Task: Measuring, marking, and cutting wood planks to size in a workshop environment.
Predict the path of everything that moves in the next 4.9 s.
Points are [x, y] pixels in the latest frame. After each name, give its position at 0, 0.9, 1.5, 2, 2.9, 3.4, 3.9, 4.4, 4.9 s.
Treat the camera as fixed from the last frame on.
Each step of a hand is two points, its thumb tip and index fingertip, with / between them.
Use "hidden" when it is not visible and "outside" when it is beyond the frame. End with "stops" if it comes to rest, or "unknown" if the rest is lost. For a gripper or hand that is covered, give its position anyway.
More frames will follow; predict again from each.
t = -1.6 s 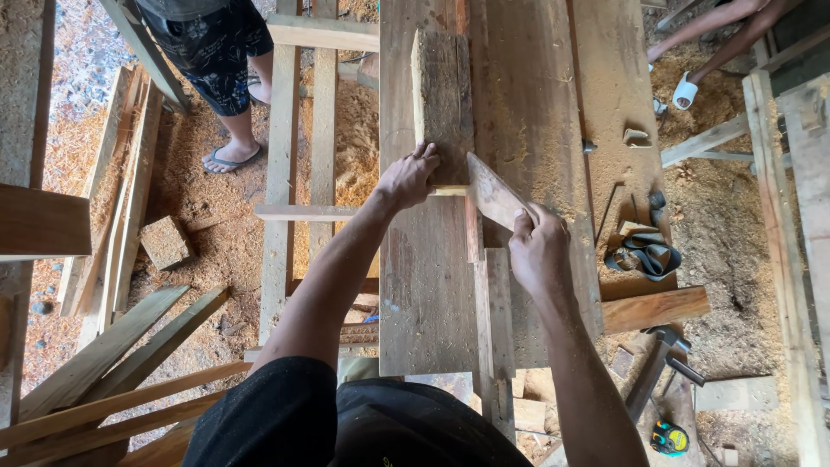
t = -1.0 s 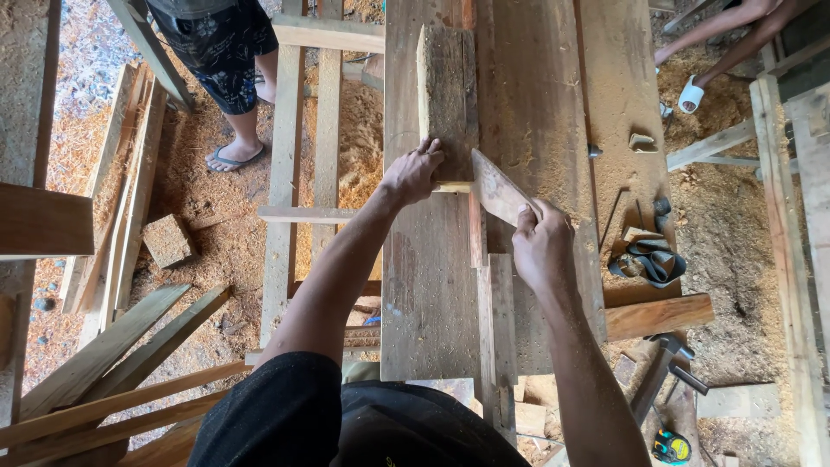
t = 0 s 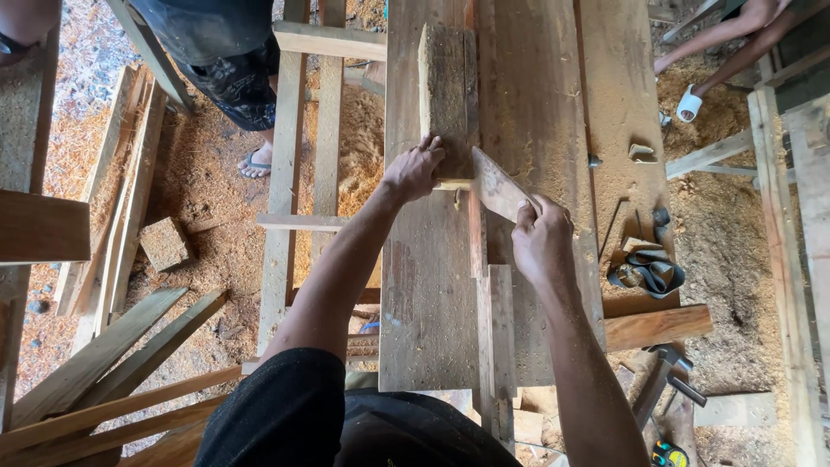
thick rough wood block: [444, 104] [444, 95] [445, 90] [443, 57] [397, 298] [399, 320] stops
flat notched wooden push stick: [503, 189] [500, 173] [493, 65] [620, 108] [575, 299] [565, 290] stops
thin sawn orange wood plank: [471, 101] [468, 88] outside [471, 40] [471, 40] [471, 40] [471, 40] [463, 46] outside
left hand: [432, 181]/[439, 156] [435, 169]/[438, 148] [437, 156]/[437, 135] [412, 112]/[414, 89] [416, 391]/[381, 351] [378, 380]/[329, 356] [276, 254]/[252, 250] [280, 253]/[262, 237] [271, 250]/[248, 236]
right hand: [526, 204]/[519, 210] [524, 189]/[525, 189] [507, 59]/[507, 65] [633, 139]/[635, 132] [546, 341]/[570, 311] [769, 148]/[757, 147] [500, 17]/[524, 22] [463, 61]/[489, 30] [493, 59]/[508, 48]

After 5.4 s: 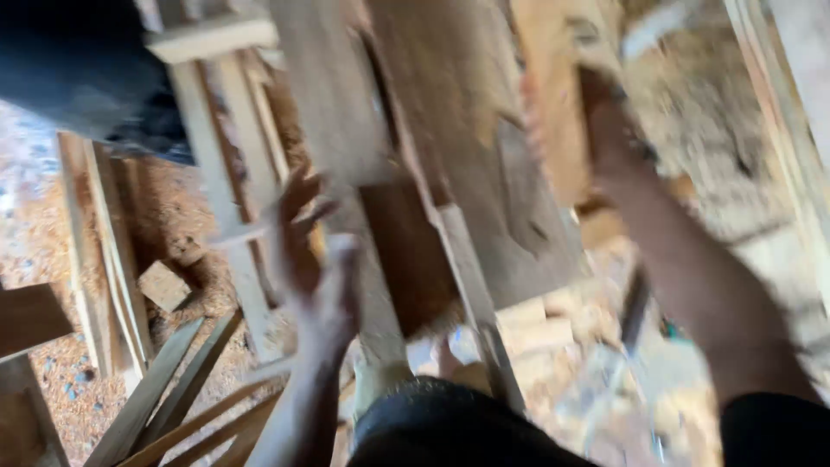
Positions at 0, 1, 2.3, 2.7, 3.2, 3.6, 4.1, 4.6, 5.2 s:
thin sawn orange wood plank: [558, 97] [534, 285] [550, 281] [551, 279] [552, 281] [655, 255] [692, 225] [682, 213] [655, 218]
metal try square with black handle: hidden [669, 269] [690, 296] [691, 298] [695, 302] [730, 371] [716, 399] [779, 367] [487, 175]
left hand: [353, 234]/[298, 174] [550, 331]/[524, 308] [545, 318]/[538, 298] [550, 322]/[540, 294] [555, 327]/[541, 292] [658, 323]/[611, 287] [656, 255]/[650, 211] [633, 237]/[636, 208] [493, 358]/[474, 356]
right hand: [526, 137]/[521, 129] [653, 286]/[655, 289] [691, 294]/[708, 279] [690, 296]/[712, 280] [692, 298]/[711, 287] [743, 364]/[741, 365] [714, 396]/[727, 386] [766, 359]/[788, 351] [475, 183]/[480, 167]

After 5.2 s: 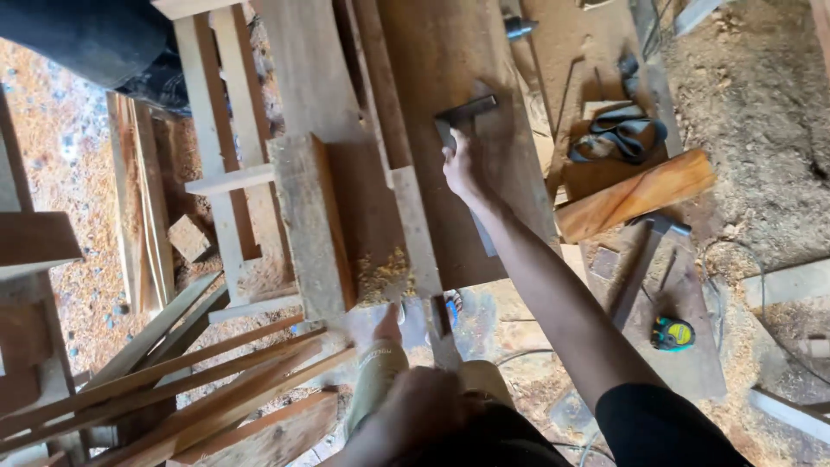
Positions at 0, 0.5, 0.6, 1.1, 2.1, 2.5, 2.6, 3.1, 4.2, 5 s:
thick rough wood block: [313, 226] [333, 212] [337, 206] [329, 255] [384, 215] [383, 209] [385, 207] [383, 191] [393, 184] [391, 174]
metal try square with black handle: [456, 140] [444, 171] stops
left hand: [437, 323]/[419, 319] [365, 248]/[287, 233] [356, 243]/[301, 236] [343, 280]/[300, 272] [378, 233]/[351, 213] [371, 213]/[354, 194] [372, 210]/[354, 191] [371, 192]/[355, 175] [377, 178]/[355, 167] [378, 168]/[352, 157]
right hand: [444, 148]/[450, 131] [459, 215]/[463, 202] [436, 276]/[436, 261] [487, 297]/[495, 281] [401, 323]/[405, 287] [410, 311]/[406, 281] [410, 307]/[405, 278] [402, 291]/[402, 260] [404, 280]/[401, 250] [400, 267]/[402, 236]

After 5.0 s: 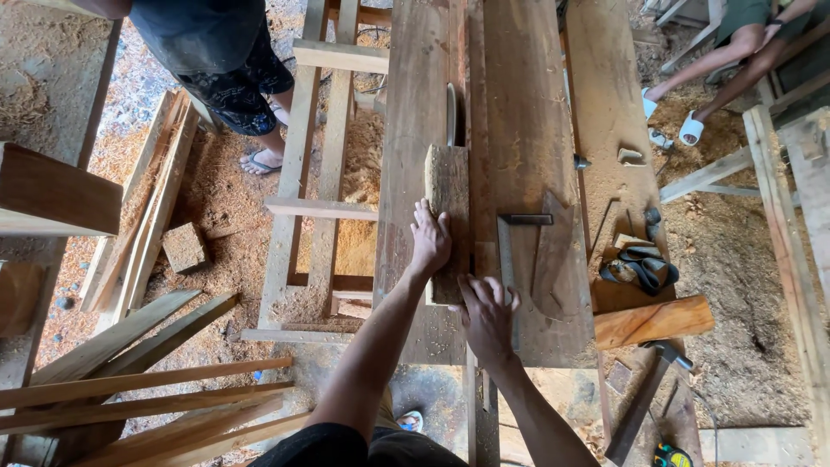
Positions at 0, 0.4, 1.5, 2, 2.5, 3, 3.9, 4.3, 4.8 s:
thick rough wood block: [447, 223] [447, 221] [447, 207] [447, 202] [447, 201] [447, 199] stops
left hand: [445, 214]/[421, 198] [444, 211]/[421, 197] [443, 196]/[420, 183] [445, 212]/[424, 193] [444, 212]/[425, 191] [446, 210]/[426, 190] [444, 207]/[426, 185] stops
right hand: [452, 305]/[463, 277] [455, 301]/[463, 274] [456, 286]/[462, 258] [457, 280]/[462, 253] [462, 277]/[463, 251] [459, 275]/[464, 251] [460, 272]/[463, 249] [460, 270]/[464, 247] [471, 274]/[465, 248]

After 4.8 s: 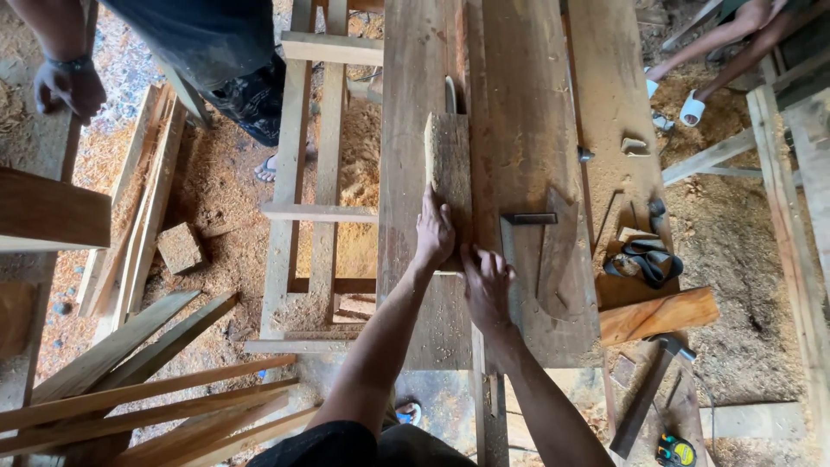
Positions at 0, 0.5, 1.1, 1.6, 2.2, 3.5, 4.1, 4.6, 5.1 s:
thick rough wood block: [449, 192] [450, 188] [449, 192] [448, 189] [448, 188] [445, 181] [446, 180] stops
right hand: [471, 274]/[465, 248] [464, 273]/[465, 243] [461, 275]/[465, 245] [467, 270]/[463, 243] [461, 267]/[464, 242] [456, 258]/[463, 234] [455, 255]/[462, 231] [460, 253]/[462, 227] [462, 251]/[462, 226]

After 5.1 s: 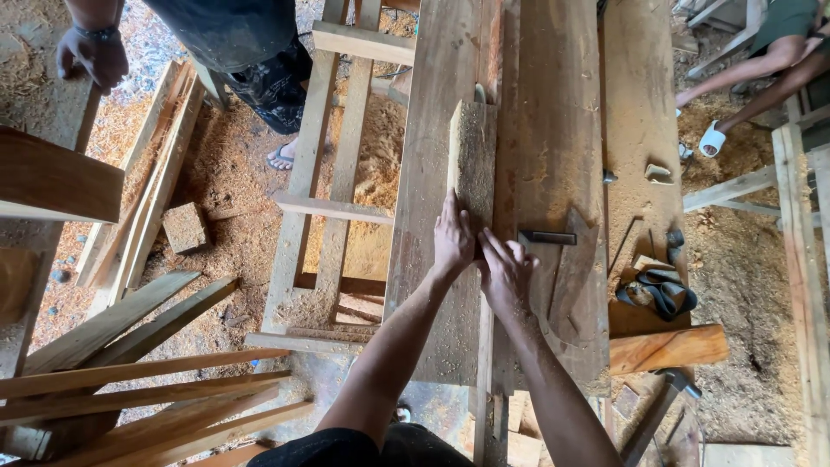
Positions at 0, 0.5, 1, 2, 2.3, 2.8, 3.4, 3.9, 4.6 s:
flat notched wooden push stick: [575, 272] [575, 272] [575, 272] [618, 299] [548, 307] [502, 293] [502, 278] [506, 273] [507, 270]
right hand: [480, 260]/[484, 235] [479, 257]/[483, 233] [476, 256]/[484, 239] [595, 351]/[614, 337] [562, 377]/[566, 348] [509, 342]/[514, 323] [512, 304]/[511, 292] [528, 305]/[520, 297] [530, 295]/[519, 285]

